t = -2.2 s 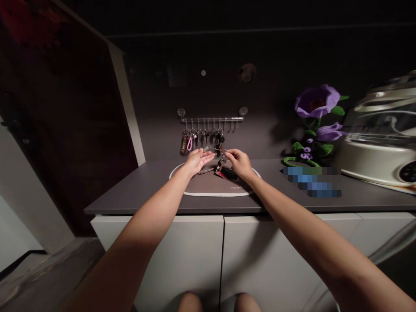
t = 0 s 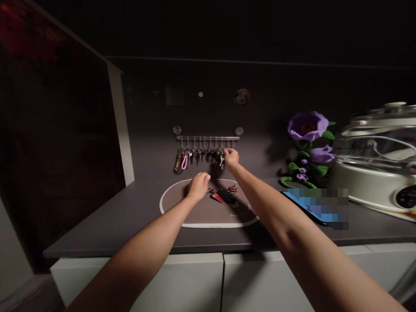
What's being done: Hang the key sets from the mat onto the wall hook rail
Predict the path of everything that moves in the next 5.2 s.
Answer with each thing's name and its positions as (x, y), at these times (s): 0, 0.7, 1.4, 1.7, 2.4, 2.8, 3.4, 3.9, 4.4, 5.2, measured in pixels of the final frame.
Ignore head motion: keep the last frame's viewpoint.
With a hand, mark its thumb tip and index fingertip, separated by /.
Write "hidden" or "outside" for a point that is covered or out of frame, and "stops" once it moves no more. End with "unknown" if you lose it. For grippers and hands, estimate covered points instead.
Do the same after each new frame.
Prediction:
keys with red tag and black fob: (223, 197) (223, 197) (223, 197) (219, 195) (217, 189) (218, 190) (220, 190) (225, 189) (231, 183) (232, 165)
left hand: (208, 176)/(210, 180) (213, 185)/(215, 186) (212, 190)/(215, 191) (212, 186)/(214, 188) (212, 177)/(215, 178) (212, 175)/(214, 175) (212, 175)/(216, 176) (214, 176)/(216, 177) (216, 178)/(218, 179) (212, 176)/(215, 180)
right hand: (225, 150)/(223, 150) (226, 168)/(225, 168) (222, 184)/(218, 184) (220, 184)/(218, 184) (219, 180)/(217, 181) (218, 180)/(216, 178) (219, 176)/(219, 178) (228, 169)/(226, 173) (234, 162)/(231, 168) (234, 145)/(235, 153)

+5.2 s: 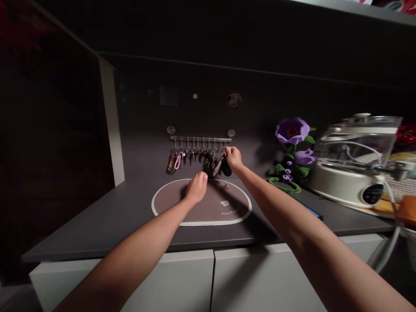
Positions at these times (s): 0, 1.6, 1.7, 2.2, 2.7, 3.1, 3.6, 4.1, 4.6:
small reddish key set: (224, 186) (224, 186) (224, 186) (224, 188) (224, 189) (222, 189) (220, 186) (216, 189) (215, 185)
left hand: (205, 176)/(207, 179) (205, 176)/(207, 181) (205, 177)/(207, 181) (208, 181)/(210, 183) (211, 187)/(212, 186) (211, 187)/(212, 186) (212, 183)/(214, 184) (213, 182)/(215, 185) (213, 180)/(213, 182)
right hand: (226, 146)/(227, 154) (223, 149)/(220, 152) (224, 150)/(220, 152) (227, 165)/(226, 164) (227, 189)/(228, 189) (227, 188)/(225, 188) (223, 179)/(222, 181) (217, 182)/(216, 181) (217, 181)/(218, 182)

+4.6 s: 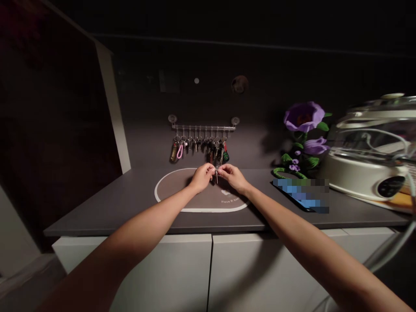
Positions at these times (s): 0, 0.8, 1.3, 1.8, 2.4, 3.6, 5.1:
keys with red tag and black fob: (225, 153) (225, 153) (225, 153) (225, 153) (225, 153) (219, 152) (214, 132)
small reddish key set: (216, 174) (234, 147) (230, 143) (230, 145) (230, 145) (224, 149) hidden
keys with pink loop: (180, 150) (180, 150) (180, 150) (180, 150) (180, 150) (188, 149) (200, 128)
cluster of keys with dark fobs: (203, 146) (203, 146) (203, 146) (203, 146) (203, 146) (203, 146) (207, 134)
left hand: (214, 169)/(215, 172) (211, 170)/(212, 174) (210, 170)/(211, 174) (214, 175)/(209, 164) (200, 194)/(186, 157) (186, 138)/(186, 142) (193, 125)/(201, 122)
right hand: (218, 170)/(219, 171) (232, 139)/(235, 142) (231, 138)/(231, 138) (231, 151)/(232, 148) (219, 190)/(230, 158) (223, 139)/(222, 143) (223, 131)/(220, 126)

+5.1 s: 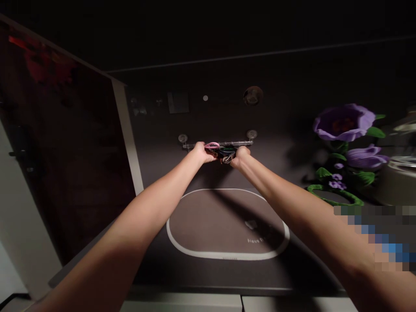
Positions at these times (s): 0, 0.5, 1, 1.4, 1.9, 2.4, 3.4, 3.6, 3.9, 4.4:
keys with red tag and black fob: (229, 153) (235, 153) (243, 215) (233, 218) stops
keys with pink loop: (212, 146) (215, 150) (205, 210) (194, 217) stops
cluster of keys with dark fobs: (221, 153) (226, 155) (223, 214) (216, 214) stops
left hand: (205, 143)/(213, 141) (208, 145)/(209, 147) (207, 194)/(207, 196) (197, 210)/(193, 200) (201, 192)/(191, 208) (182, 193)/(179, 220) (197, 193)/(200, 192) (196, 197)/(202, 195) (198, 200)/(201, 201) (197, 194)/(195, 194)
right hand: (238, 148)/(234, 142) (241, 143)/(238, 144) (232, 185)/(234, 194) (246, 198)/(249, 202) (229, 193)/(240, 219) (249, 190)/(254, 221) (207, 192)/(204, 191) (206, 195)/(203, 194) (206, 197)/(203, 196) (204, 198)/(201, 197)

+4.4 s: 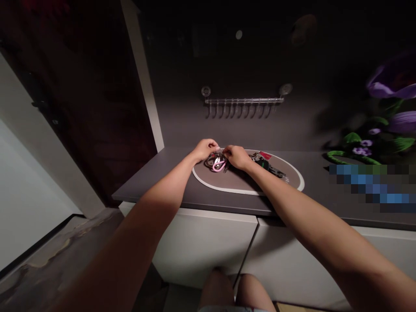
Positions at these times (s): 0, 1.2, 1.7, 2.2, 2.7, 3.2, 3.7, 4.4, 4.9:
keys with brown strap: (210, 161) (217, 151) (214, 130) (209, 122) (208, 126) stops
left hand: (220, 149)/(218, 149) (220, 134)/(219, 135) unknown
right hand: (227, 154)/(222, 153) (221, 139)/(221, 140) (219, 117)/(221, 119) (214, 110)/(212, 111) (213, 117)/(212, 116) (218, 123)/(219, 120) (229, 147)/(226, 147) (227, 155)/(224, 156) (225, 151)/(223, 152)

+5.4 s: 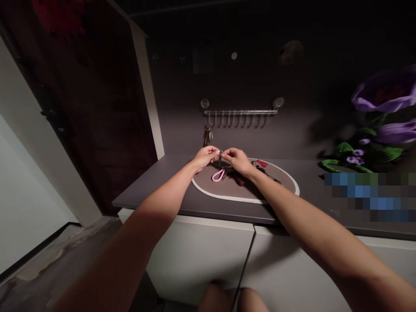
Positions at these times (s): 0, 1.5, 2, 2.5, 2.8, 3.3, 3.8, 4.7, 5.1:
silver keys on ring: (220, 159) (213, 129) stops
left hand: (221, 152)/(219, 153) (210, 149)/(210, 155) (211, 148)/(210, 154) (212, 148)/(211, 154) (216, 151)/(215, 155) (221, 160)/(224, 160) (223, 164)/(225, 167) (221, 159)/(222, 160) (223, 154)/(222, 157)
right hand: (222, 155)/(223, 156) (218, 123)/(216, 123) (218, 126)/(216, 127) unknown

